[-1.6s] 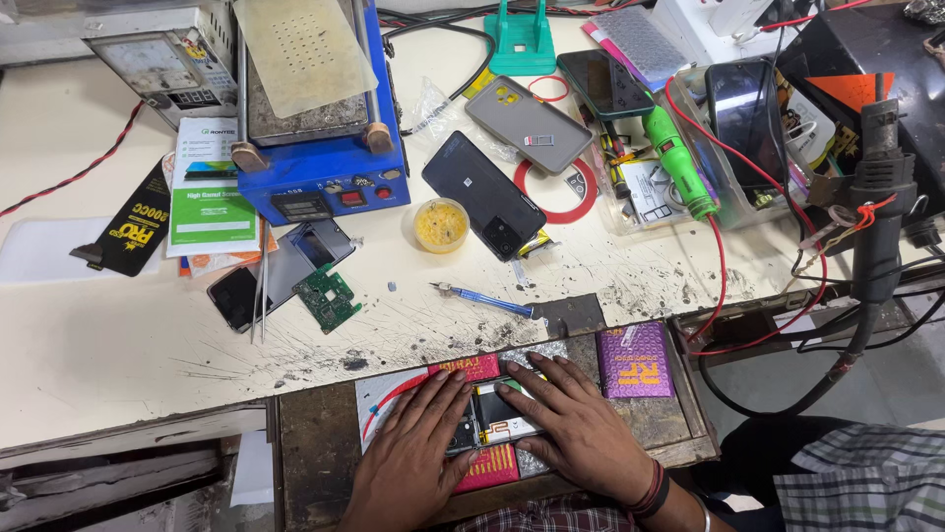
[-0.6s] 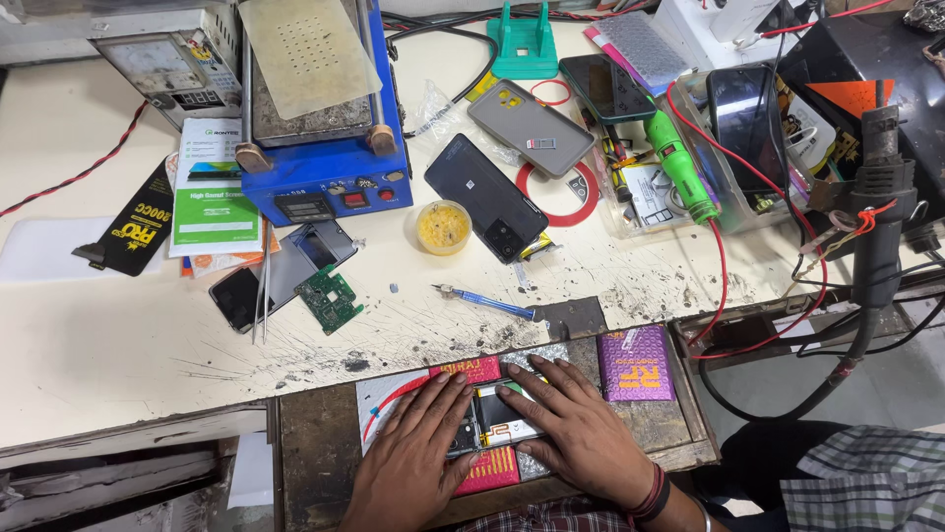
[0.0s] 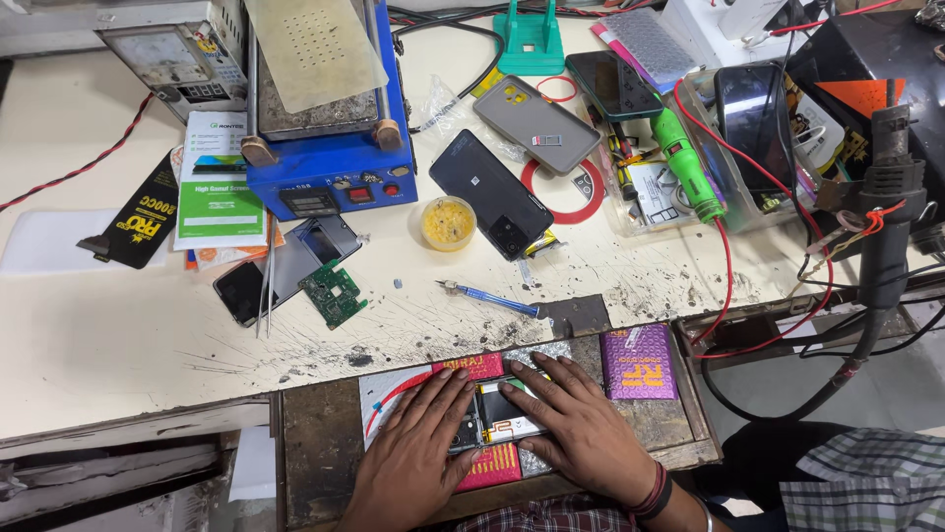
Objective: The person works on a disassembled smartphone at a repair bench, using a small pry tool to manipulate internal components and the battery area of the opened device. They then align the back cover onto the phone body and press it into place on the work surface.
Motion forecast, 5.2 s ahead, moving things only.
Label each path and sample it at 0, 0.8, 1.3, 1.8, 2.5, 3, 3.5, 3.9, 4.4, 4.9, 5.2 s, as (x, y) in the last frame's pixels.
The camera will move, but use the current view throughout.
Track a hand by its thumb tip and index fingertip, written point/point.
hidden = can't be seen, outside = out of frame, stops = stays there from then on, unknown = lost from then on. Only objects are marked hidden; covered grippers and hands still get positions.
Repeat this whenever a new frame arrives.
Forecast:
blue-handled pry tool: (489, 297) (489, 297) (489, 297) (489, 297) (487, 295) (532, 409) (505, 420) (496, 419) (492, 416) hidden hidden
opened smartphone with exposed battery: (496, 412) (496, 412) (496, 412) (496, 412) (506, 407) (513, 401) (518, 396) (517, 396) (517, 396) (515, 390) (518, 388)
right hand: (521, 445)/(504, 383) (521, 445)/(504, 383) (525, 447)/(504, 384) (538, 440)/(526, 395) (514, 311)/(495, 287) (571, 425)/(536, 406) (540, 430)/(510, 412) (523, 423)/(497, 409) (517, 423)/(494, 407) (486, 454)/(481, 440) (479, 444)/(478, 430)

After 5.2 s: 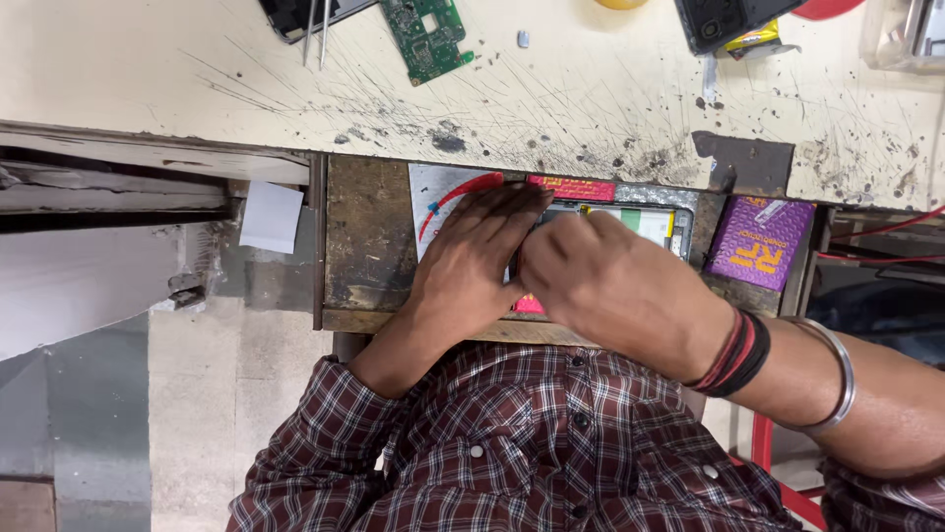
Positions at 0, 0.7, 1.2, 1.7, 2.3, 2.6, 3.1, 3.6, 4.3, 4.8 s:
opened smartphone with exposed battery: (616, 232) (614, 221) (607, 227) (595, 233) (609, 239) stops
left hand: (536, 270)/(541, 191) (541, 279)/(536, 199) (540, 285)/(538, 199) (544, 288)/(537, 197) (550, 290)/(546, 195) (549, 285)/(547, 195) (535, 282)/(544, 197) (524, 274)/(543, 199) (513, 281)/(535, 196) (519, 281)/(539, 197)
right hand: (562, 284)/(567, 270) (575, 275)/(570, 256) (594, 271)/(594, 258) (605, 282)/(570, 252) (616, 301)/(583, 263) (600, 310)/(584, 266) (578, 314)/(573, 300) (566, 319)/(567, 298) (542, 325)/(550, 299) (541, 322)/(543, 299)

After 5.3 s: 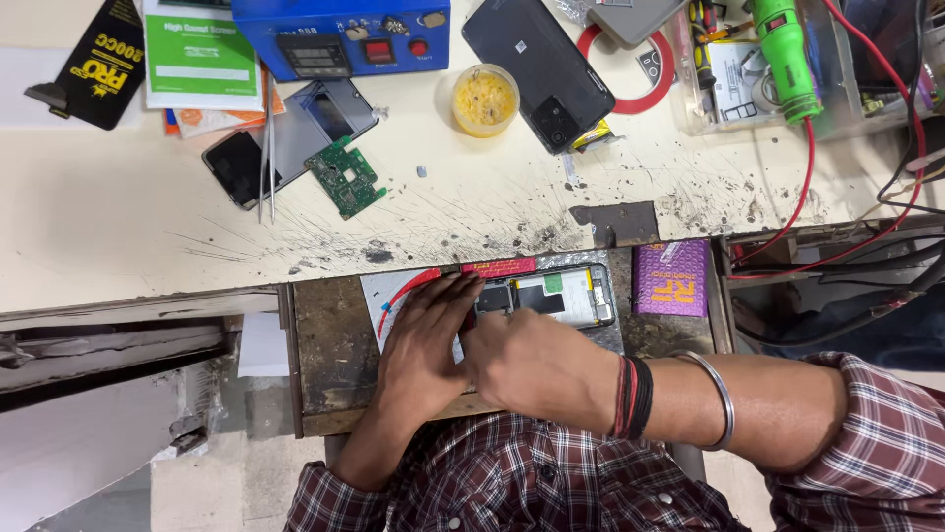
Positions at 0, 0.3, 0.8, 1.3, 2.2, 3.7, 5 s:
left hand: (468, 352)/(476, 280) (475, 354)/(477, 283) (489, 348)/(481, 282) (493, 353)/(477, 279) (501, 355)/(484, 282) (489, 373)/(478, 286) (473, 367)/(471, 297)
right hand: (503, 378)/(510, 365) (504, 375)/(499, 362) (505, 359)/(492, 344) (525, 357)/(495, 347) (564, 357)/(530, 334) (509, 393)/(516, 373) (495, 395)/(508, 374)

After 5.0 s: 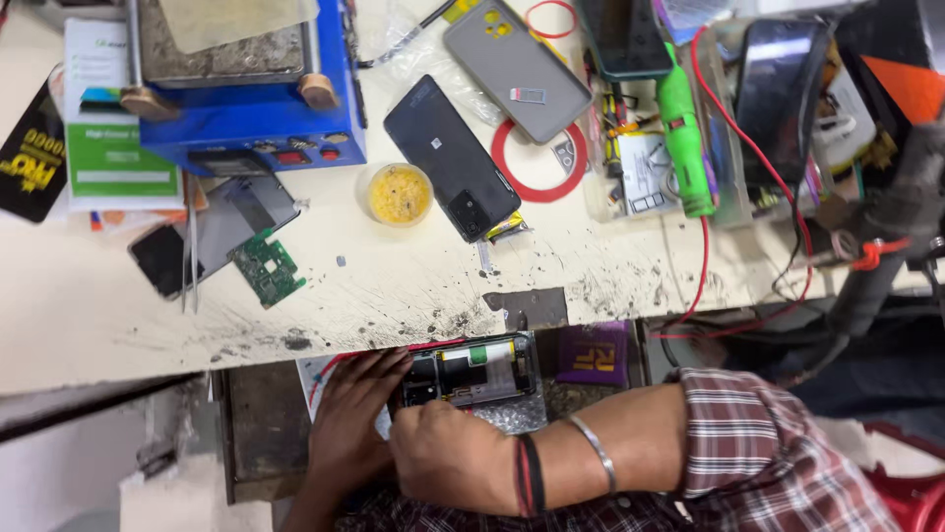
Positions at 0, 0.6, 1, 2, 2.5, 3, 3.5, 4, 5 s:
blue-handled pry tool: hidden hidden hidden hidden hidden hidden hidden (438, 423) (482, 413)
left hand: (408, 426)/(406, 360) (412, 437)/(405, 357) (411, 428)/(406, 353) (434, 447)/(406, 358) (415, 425)/(408, 355) (420, 426)/(407, 355) (420, 421)/(413, 353) (433, 423)/(422, 365) (415, 394)/(414, 377)
right hand: (422, 459)/(436, 438) (410, 451)/(423, 430) (420, 461)/(434, 436) (431, 435)/(448, 427) (432, 438)/(438, 422) (424, 447)/(434, 434) (440, 450)/(438, 438) (478, 440)/(445, 421) (497, 420)/(487, 405)

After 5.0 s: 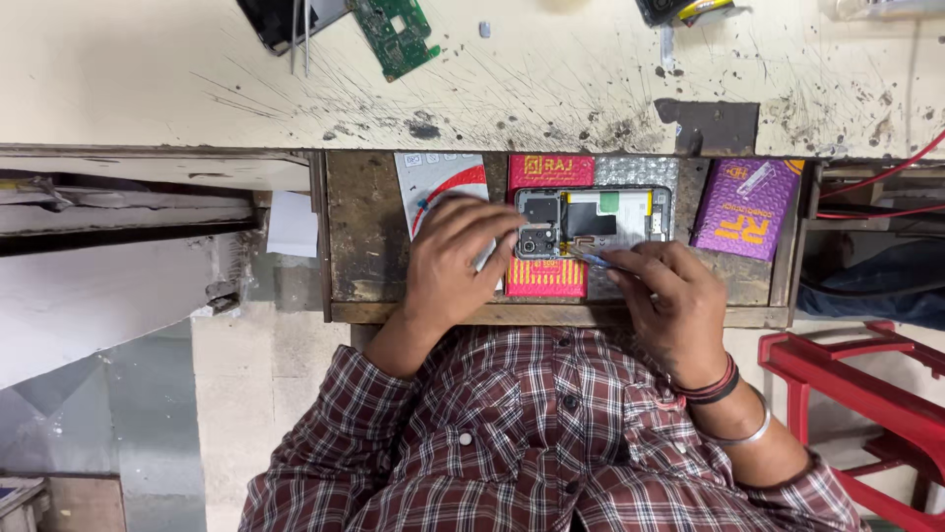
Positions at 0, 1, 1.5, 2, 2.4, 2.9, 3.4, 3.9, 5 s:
blue-handled pry tool: (600, 262) (570, 245) (568, 244) (566, 243) (575, 235) (556, 235) (553, 234) hidden hidden
left hand: (519, 237)/(521, 218) (511, 228)/(520, 198) (512, 228)/(521, 198) (511, 228)/(522, 199) (499, 225)/(516, 190) (510, 228)/(520, 194) (509, 228)/(522, 196) (508, 232)/(523, 198) (502, 233)/(520, 199)
right hand: (615, 272)/(610, 252) (594, 258)/(576, 240) (599, 263)/(575, 238) (597, 261)/(573, 239) (590, 247)/(580, 228) (587, 253)/(562, 230) (588, 252)/(561, 229) (572, 263)/(560, 242) (564, 263)/(560, 252)

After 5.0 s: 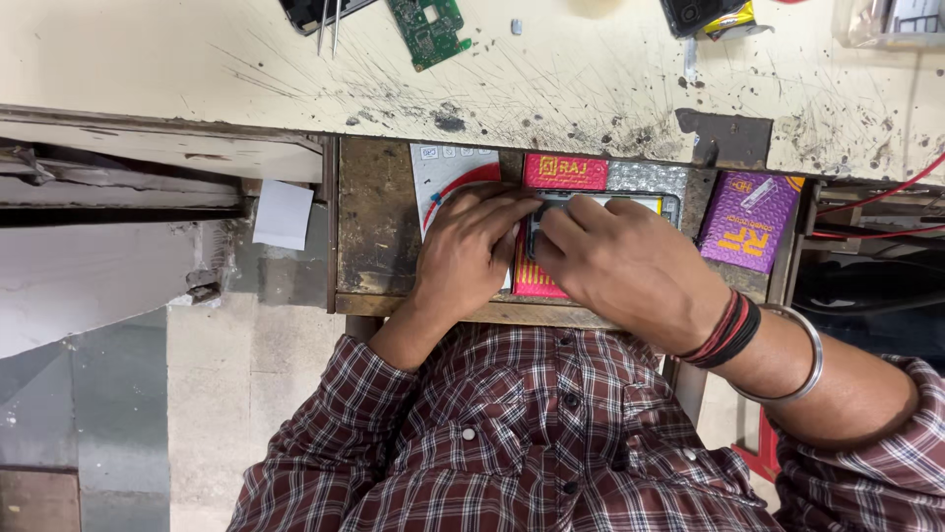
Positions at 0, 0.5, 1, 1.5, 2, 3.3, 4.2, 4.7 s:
blue-handled pry tool: hidden (575, 246) (570, 255) (605, 249) (623, 237) (622, 222) stops
left hand: (510, 233)/(531, 200) (522, 229)/(535, 196) (522, 232)/(534, 200) (526, 258)/(524, 249) (507, 261)/(509, 258) (522, 247)/(500, 242) (537, 244)/(526, 227) (509, 250)/(526, 239)
right hand: (576, 264)/(574, 254) (615, 266)/(585, 240) (605, 275)/(578, 245) (619, 256)/(617, 240) (639, 248)/(640, 232) (634, 231)/(635, 216) stops

